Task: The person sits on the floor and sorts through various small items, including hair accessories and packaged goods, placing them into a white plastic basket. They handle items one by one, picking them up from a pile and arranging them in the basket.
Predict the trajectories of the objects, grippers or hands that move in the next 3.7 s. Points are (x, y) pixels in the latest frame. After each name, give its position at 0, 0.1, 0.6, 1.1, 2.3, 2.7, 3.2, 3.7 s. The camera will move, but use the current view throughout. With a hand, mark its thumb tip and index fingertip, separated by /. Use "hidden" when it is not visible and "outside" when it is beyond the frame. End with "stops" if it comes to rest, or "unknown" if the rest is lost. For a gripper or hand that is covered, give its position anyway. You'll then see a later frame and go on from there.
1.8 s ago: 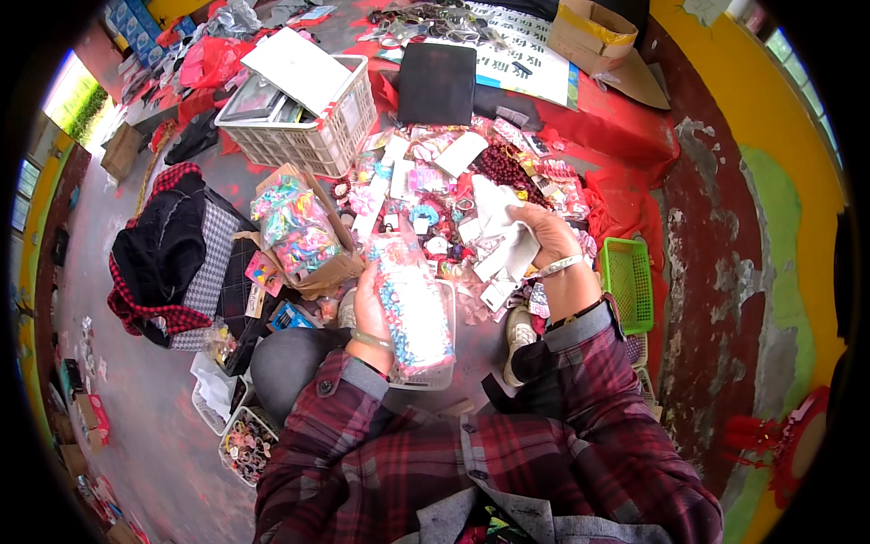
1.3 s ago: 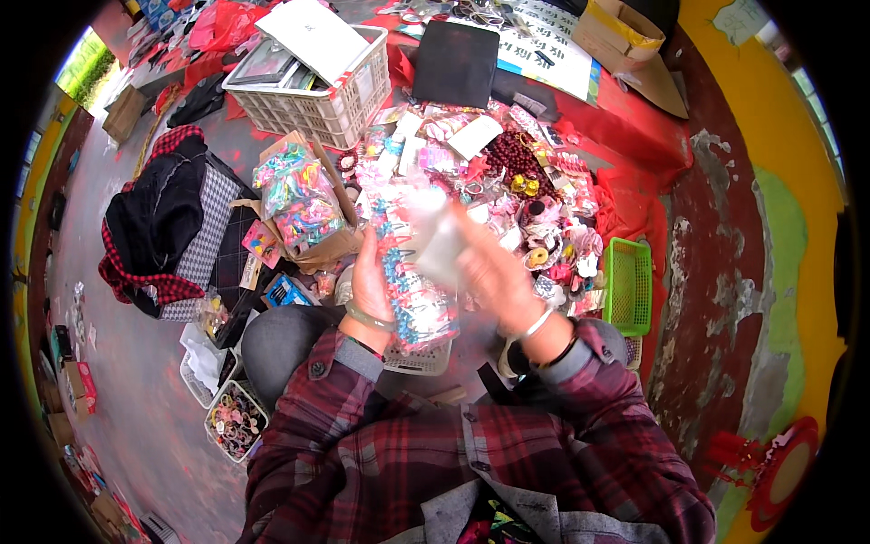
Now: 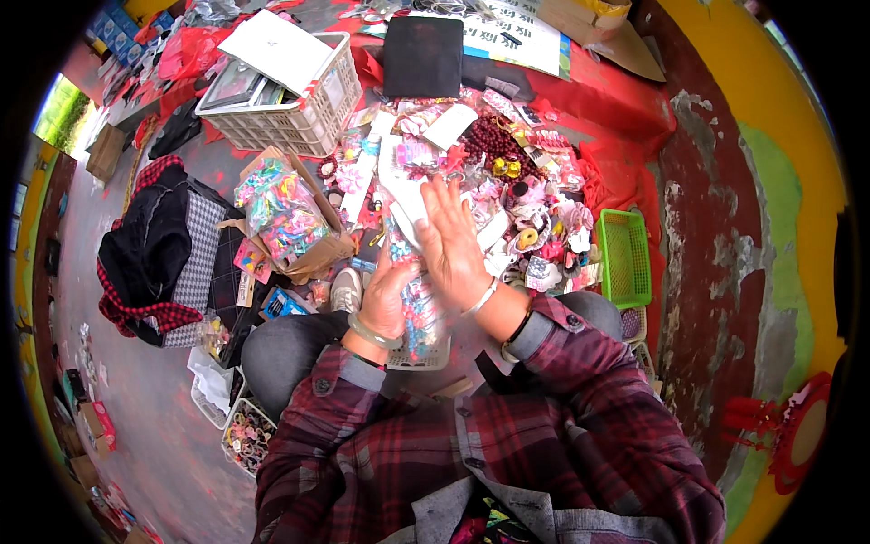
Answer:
clear packet of colorful hair clips: (415, 283) (416, 284) (401, 284) (409, 291) (420, 289) (423, 277) (401, 271) (398, 291)
white wiping cloth: (405, 193) (411, 200) (390, 230) (392, 229) (439, 168) (437, 188) (392, 245) (400, 197)
left hand: (414, 266)/(410, 221) (413, 270)/(416, 227) (387, 261)/(404, 232) (396, 267)/(411, 237) (403, 270)/(421, 238) (405, 270)/(432, 241) (346, 236)/(387, 217) (366, 238)/(397, 224)
right hand: (419, 227)/(425, 188) (428, 213)/(433, 177) (413, 238)/(409, 201) (416, 228)/(410, 195) (423, 230)/(418, 191) (457, 192)/(438, 191) (401, 292)/(382, 257) (401, 265)/(388, 221)

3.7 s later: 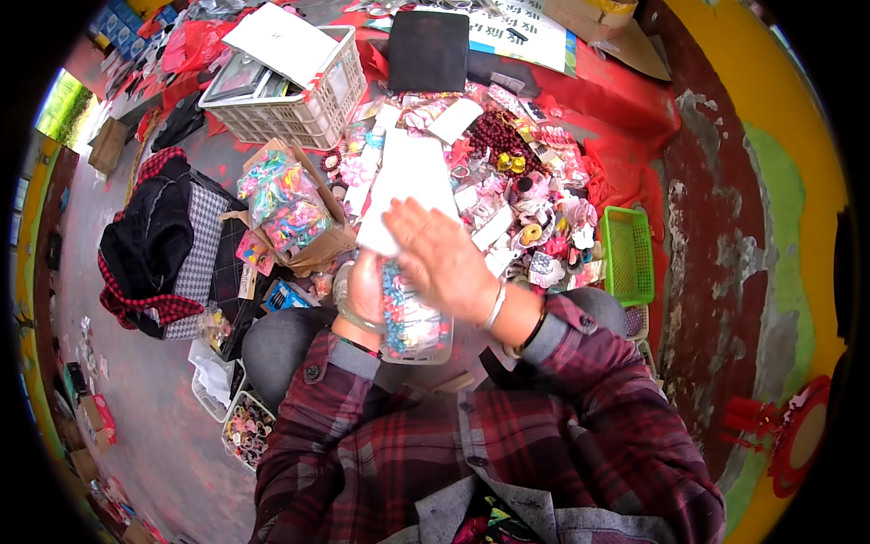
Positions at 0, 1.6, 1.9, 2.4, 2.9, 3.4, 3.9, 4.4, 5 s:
clear packet of colorful hair clips: (402, 283) (442, 274) (442, 272) (384, 225) (405, 263) (437, 270) (407, 259) (397, 221) (424, 287)
white wiping cloth: (406, 188) (455, 213) (497, 183) (370, 283) (404, 199) (440, 188) (401, 219) (369, 285) (416, 237)
left hand: (371, 228)/(403, 215) (427, 279)/(446, 253) (426, 273)/(444, 248) (341, 210)/(394, 203) (363, 232)/(400, 220) (406, 242)/(441, 236) (374, 234)/(408, 226) (364, 222)/(401, 219) (399, 243)/(430, 240)
right hand: (406, 257)/(394, 211) (449, 193)/(448, 190) (512, 148)/(493, 160) (404, 317)/(367, 277) (401, 266)/(391, 220) (434, 211)/(428, 170) (400, 262)/(390, 212) (389, 326)/(359, 280) (434, 209)/(437, 167)

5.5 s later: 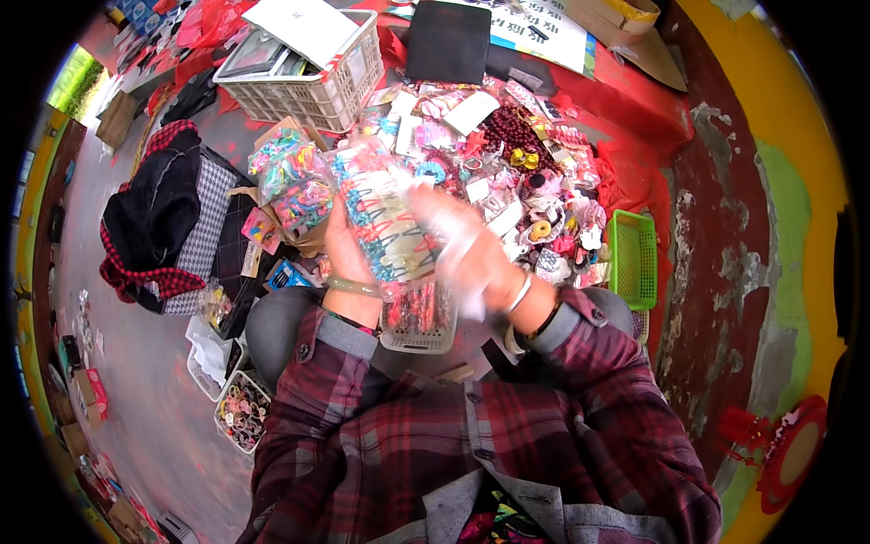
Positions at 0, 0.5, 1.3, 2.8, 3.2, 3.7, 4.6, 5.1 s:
clear packet of colorful hair clips: (381, 215) (434, 158) (344, 191) (424, 244) (426, 251) (449, 250) (448, 254) (458, 251)
white wiping cloth: (458, 256) (491, 194) (503, 163) (413, 215) (425, 189) (467, 163) (484, 176) (530, 141)
left hand: (341, 191)/(380, 174) (383, 198)/(398, 190) (318, 185)/(354, 156) (391, 218)/(421, 200) (405, 219)/(439, 205) (420, 224)/(465, 226) (431, 239)/(467, 223) (430, 264)/(448, 226)
right hand: (432, 265)/(419, 209) (505, 166)/(499, 157) (527, 178)/(501, 160) (422, 248)/(419, 197) (443, 216)/(450, 168) (490, 161)/(473, 154) (487, 173)/(478, 167) (539, 139)/(517, 147)

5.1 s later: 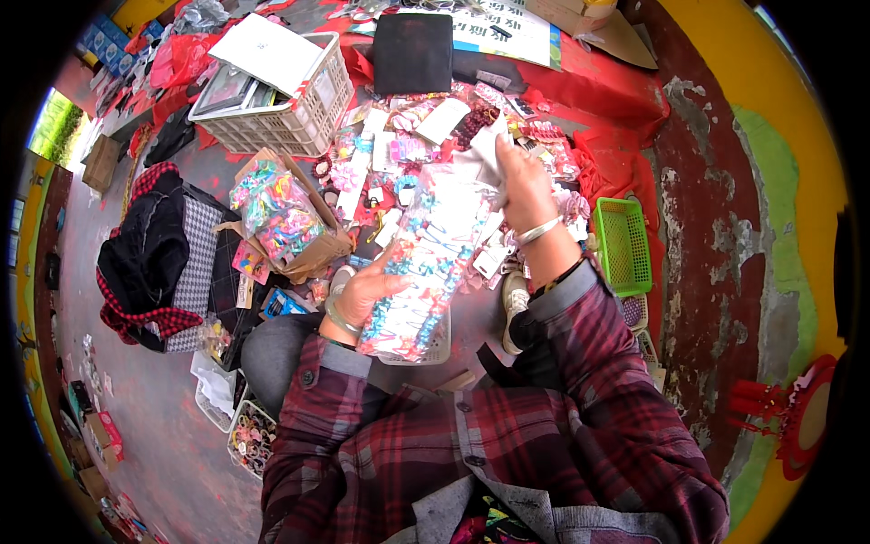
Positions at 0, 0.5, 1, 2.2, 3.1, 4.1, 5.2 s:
clear packet of colorful hair clips: (431, 264) (425, 276) (428, 271) (425, 260) (389, 239) (357, 225) (374, 210)
white wiping cloth: (489, 144) (452, 212) (516, 144) (460, 180) (400, 225) (365, 310) (371, 288)
left hand: (404, 280)/(419, 240) (411, 287)/(431, 250) (401, 288)/(419, 250) (407, 270)/(422, 234) (362, 217)/(396, 204) (321, 211)/(367, 195) (343, 221)/(385, 202)
right hand: (497, 141)/(477, 152) (447, 192)/(440, 197) (528, 123)/(513, 130) (483, 152)/(479, 148) (413, 223)/(414, 176) (380, 325)/(354, 281) (384, 288)/(381, 238)

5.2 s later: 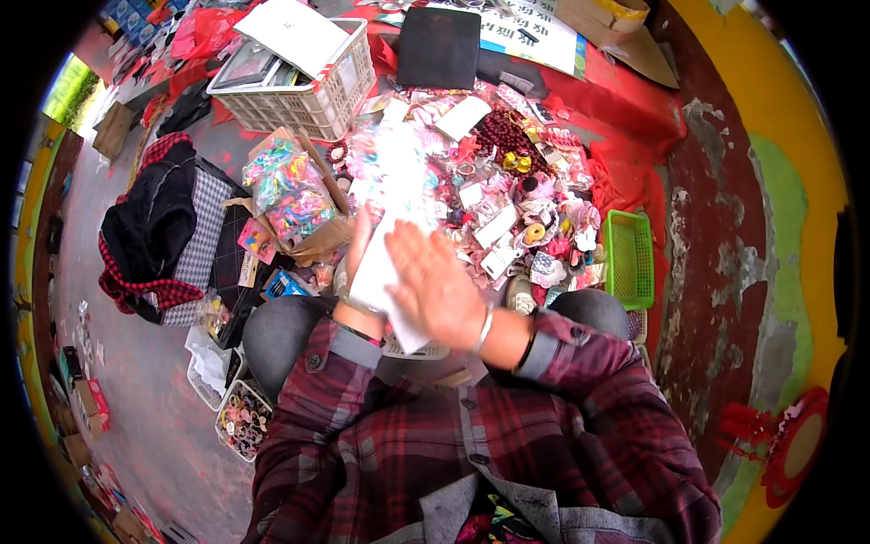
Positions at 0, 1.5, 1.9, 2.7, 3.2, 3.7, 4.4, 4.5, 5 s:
clear packet of colorful hair clips: (394, 197) (396, 198) (352, 194) (453, 251) (453, 250) (445, 267) (413, 232) (419, 217) (424, 236)
white wiping cloth: (385, 276) (416, 234) (402, 274) (471, 193) (478, 191) (472, 205) (547, 143) (544, 144) (467, 179)
left hand: (362, 206)/(406, 191) (388, 206)/(397, 193) (332, 191)/(353, 177) (444, 257)/(454, 233) (442, 260)/(451, 233) (442, 265)/(454, 240) (415, 241)/(423, 222) (410, 239)/(415, 220) (419, 250)/(423, 233)
right hand: (398, 278)/(400, 227) (422, 206)/(415, 208) (405, 253)/(401, 249) (483, 158)/(467, 155) (490, 160)/(481, 151) (478, 171)/(472, 168) (592, 126)/(571, 121) (593, 129)/(572, 120) (487, 185)/(469, 174)

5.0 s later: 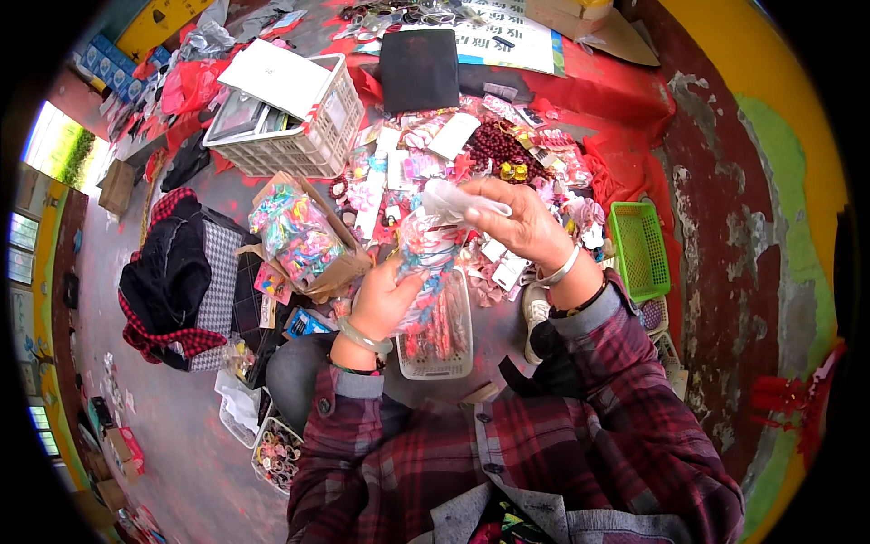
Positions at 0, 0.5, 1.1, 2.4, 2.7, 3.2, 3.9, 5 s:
clear packet of colorful hair clips: (427, 261) (425, 276) (435, 287) (432, 304) (432, 298) (434, 302) (441, 304) (416, 283)
white wiping cloth: (455, 203) (459, 218) (455, 246) (493, 183) (440, 229) (458, 216) (438, 234) (391, 280)
left hand: (423, 276)/(425, 259) (425, 271)/(431, 256) (437, 290)/(442, 276) (420, 310)/(434, 278) (419, 305)/(435, 272) (424, 308)/(440, 286) (431, 311)/(447, 290) (370, 245)/(401, 234)
right hand: (473, 206)/(458, 198) (471, 210)/(461, 198) (454, 228)/(454, 222) (524, 155)/(490, 152) (463, 232)/(424, 231) (480, 196)/(446, 200) (445, 244)/(427, 239) (414, 297)/(391, 265)

